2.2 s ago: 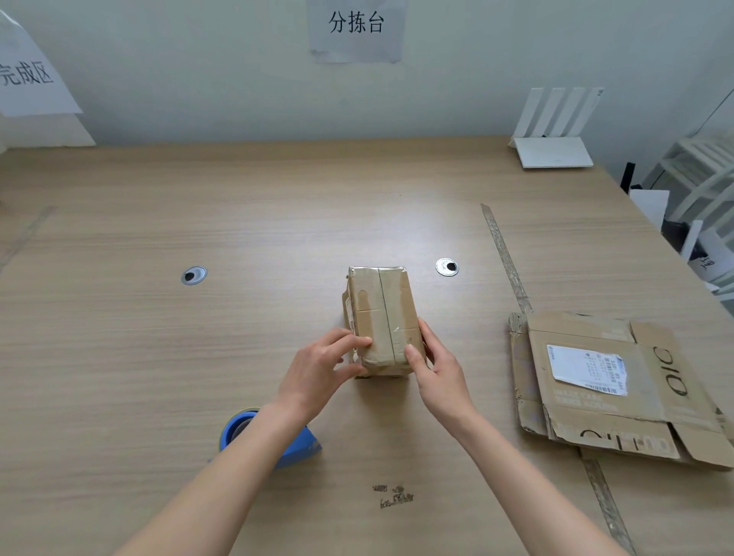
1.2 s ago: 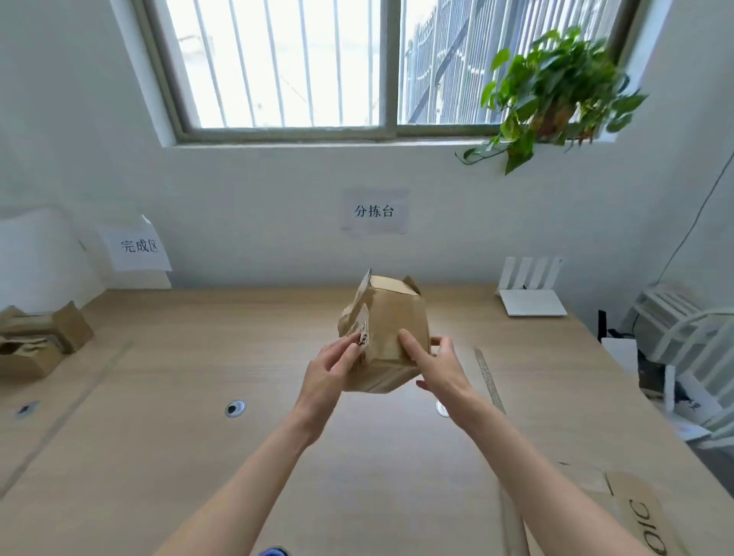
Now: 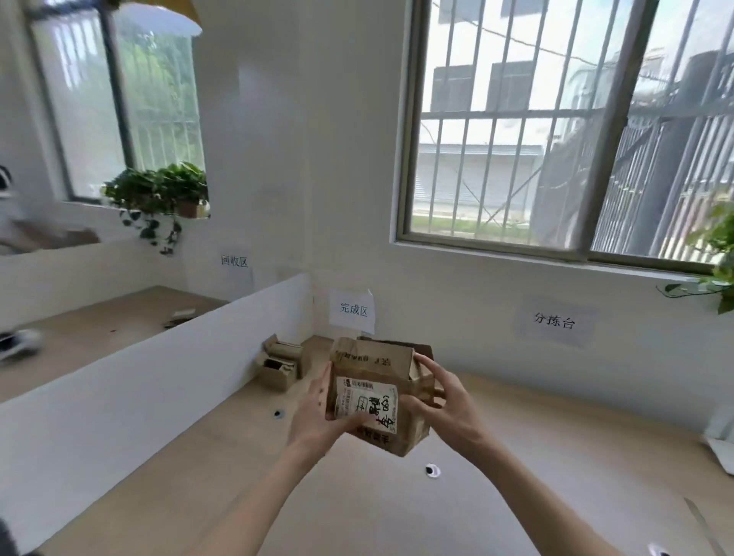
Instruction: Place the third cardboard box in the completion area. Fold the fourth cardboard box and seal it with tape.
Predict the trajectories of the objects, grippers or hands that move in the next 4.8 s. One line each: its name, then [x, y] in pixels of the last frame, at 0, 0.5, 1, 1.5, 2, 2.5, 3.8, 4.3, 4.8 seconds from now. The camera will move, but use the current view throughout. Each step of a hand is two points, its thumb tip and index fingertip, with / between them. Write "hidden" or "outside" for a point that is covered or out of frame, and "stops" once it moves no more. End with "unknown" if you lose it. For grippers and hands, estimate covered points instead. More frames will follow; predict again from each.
small cardboard box with black-printed white label: [380, 393] [301, 385] [277, 399] [270, 405] [258, 395] [270, 386] stops
left hand: [378, 419]/[336, 363] [248, 383]/[230, 353] [249, 380]/[239, 367] [249, 401]/[240, 391] [252, 399]/[246, 388] [278, 368]/[271, 354] outside outside outside
right hand: [401, 401]/[414, 356] [300, 384]/[311, 349] [279, 383]/[285, 358] [276, 397]/[280, 376] [268, 391]/[274, 367] [298, 365]/[304, 347] outside outside outside

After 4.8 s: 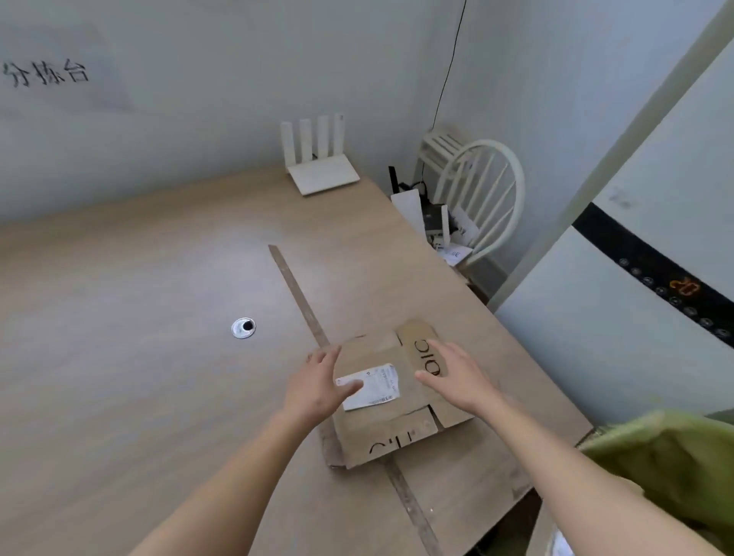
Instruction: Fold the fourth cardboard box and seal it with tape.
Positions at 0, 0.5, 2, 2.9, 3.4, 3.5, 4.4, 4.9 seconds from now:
cardboard box with OIC lettering and shipping label: [396, 392] [390, 389] outside outside outside outside outside outside
left hand: [362, 379]/[337, 341] [357, 389]/[330, 355] outside outside outside outside outside outside
right hand: [412, 371]/[428, 339] [403, 372]/[427, 334] outside/[248, 537] outside outside outside/[260, 550] outside/[250, 528] outside/[250, 538]

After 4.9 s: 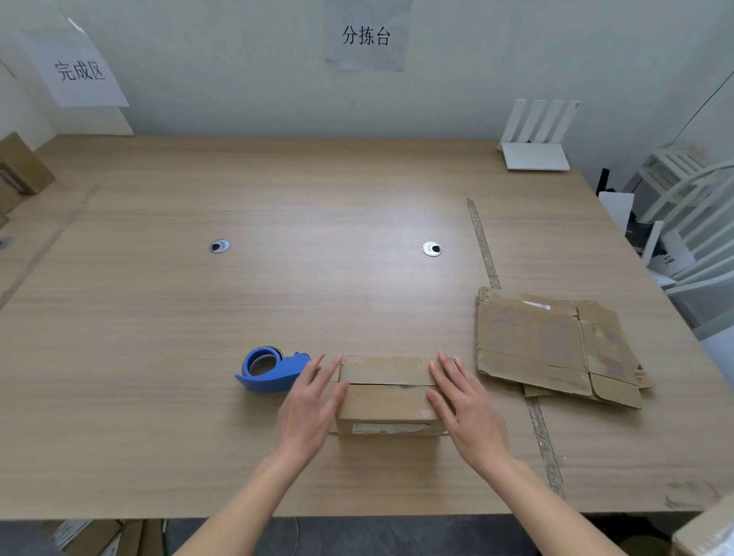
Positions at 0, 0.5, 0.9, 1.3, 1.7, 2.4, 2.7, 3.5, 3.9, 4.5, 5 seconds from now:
cardboard box with OIC lettering and shipping label: [389, 395] [387, 398] [392, 398] [403, 408] [420, 412] [392, 427] stops
blue tape dispenser: [273, 370] [279, 370] [309, 326] [409, 379] [418, 387] [408, 389] [403, 398] [379, 405] [375, 410] [326, 412] [337, 406]
left hand: [344, 382]/[340, 356] [293, 379]/[288, 350] [305, 326]/[305, 298] [417, 371]/[420, 337] [420, 380]/[423, 344] [415, 379]/[415, 340] [403, 407]/[399, 369] [373, 400]/[325, 404] [378, 396]/[328, 407] [337, 390]/[292, 404] [343, 382]/[300, 400]
right hand: [432, 390]/[433, 358] [433, 390]/[435, 366] [433, 390]/[435, 364] [434, 392]/[432, 360] [463, 388]/[434, 370] [441, 380]/[439, 393] [440, 387]/[439, 398] [428, 393]/[427, 405] [429, 400]/[432, 417] [449, 406]/[449, 423] [447, 397]/[443, 411]

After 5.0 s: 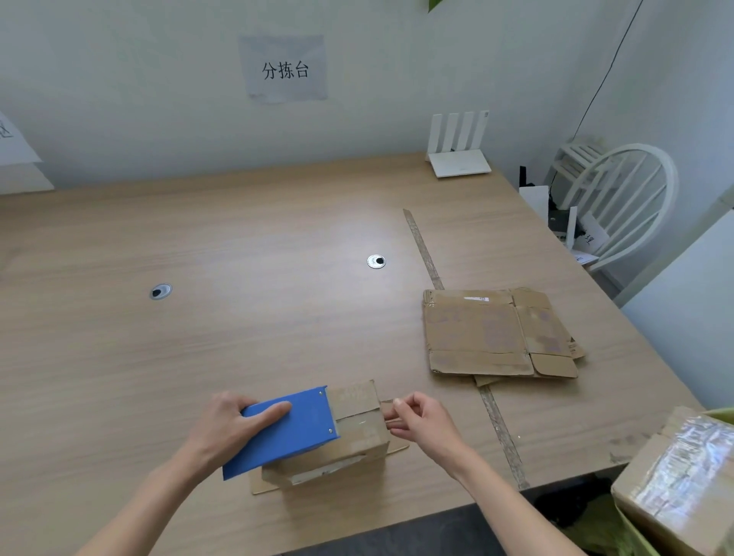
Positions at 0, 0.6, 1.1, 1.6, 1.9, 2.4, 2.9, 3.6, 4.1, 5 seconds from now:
cardboard box with OIC lettering and shipping label: [330, 438] [330, 438] [328, 439] [310, 439] [305, 439] [290, 440] [284, 440] [284, 438] [283, 438] [270, 447]
blue tape dispenser: [281, 431] [283, 430] [283, 432] [251, 435] [204, 450] [176, 450] [189, 456] [172, 457] [161, 466] [175, 459]
left hand: [286, 406]/[246, 433] [285, 406]/[247, 436] [289, 406]/[258, 432] [265, 414]/[224, 434] [221, 423]/[172, 451] [185, 428]/[145, 454] [197, 435]/[168, 461] [186, 439]/[139, 463] [174, 448]/[129, 469] [190, 429]/[140, 457]
right hand: [397, 401]/[395, 415] [382, 417]/[391, 426] [350, 399]/[361, 366] [349, 406]/[354, 377] [349, 406]/[355, 378] [344, 408]/[348, 381] [342, 409]/[346, 381] [342, 409]/[344, 380] [341, 408]/[344, 380] [337, 413]/[344, 383]

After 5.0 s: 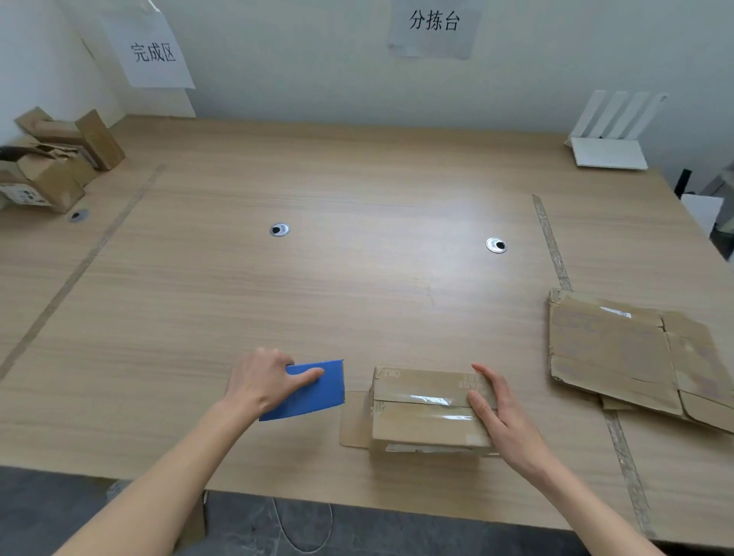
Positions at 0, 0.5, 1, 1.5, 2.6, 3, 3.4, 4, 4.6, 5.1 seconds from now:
cardboard box with OIC lettering and shipping label: [430, 410] [430, 410] [431, 409] [430, 407] [434, 353] [430, 348] stops
blue tape dispenser: [303, 390] [298, 380] [299, 385] [299, 385] [299, 385] [299, 385] [305, 379] [352, 323] [373, 251] [349, 368]
left hand: [316, 366]/[272, 379] [307, 394]/[287, 391] [400, 382]/[368, 352] [405, 378]/[371, 359] [437, 365]/[411, 330] [435, 367]/[427, 330] [322, 377]/[287, 356] [345, 330]/[348, 298] [390, 243]/[377, 220] [380, 348]/[367, 349]
right hand: [474, 393]/[474, 364] [472, 392]/[473, 363] [474, 390]/[476, 359] [476, 389]/[477, 360] [462, 384]/[484, 369] [451, 374]/[455, 349] [456, 359]/[461, 329] [406, 309]/[397, 288] [418, 232]/[416, 235] [494, 371]/[494, 375]

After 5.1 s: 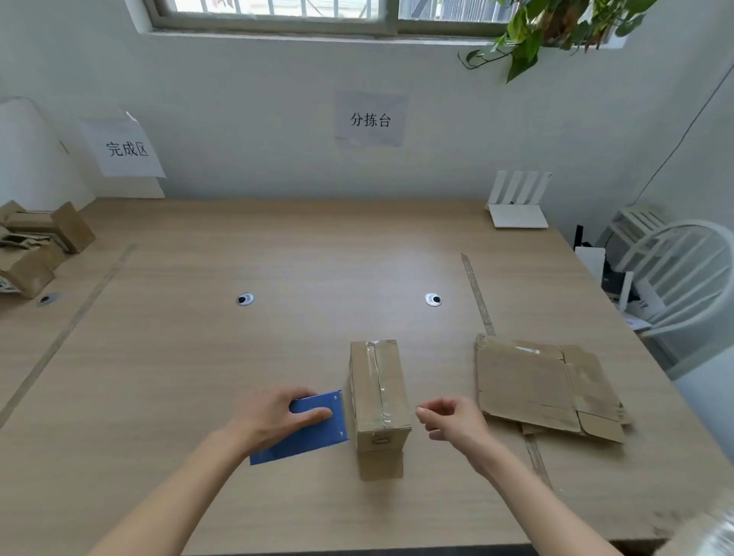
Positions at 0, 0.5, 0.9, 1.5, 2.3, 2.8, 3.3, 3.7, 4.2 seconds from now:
blue tape dispenser: [300, 426] [311, 432] [315, 434] [319, 430] [292, 430] [311, 425] [299, 427] [299, 429] [293, 431]
left hand: [326, 407]/[317, 408] [331, 414]/[319, 421] [336, 418]/[326, 420] [338, 415]/[329, 415] [313, 417]/[300, 415] [328, 411]/[303, 413] [313, 449]/[300, 427] [326, 435]/[300, 420] [369, 430]/[365, 399]
right hand: [417, 416]/[418, 418] [414, 420]/[414, 420] [418, 428]/[414, 430] [416, 401]/[414, 383] [360, 417]/[379, 376] [360, 415]/[379, 375] [351, 430]/[374, 386] [345, 428]/[378, 373] [392, 421]/[386, 395]

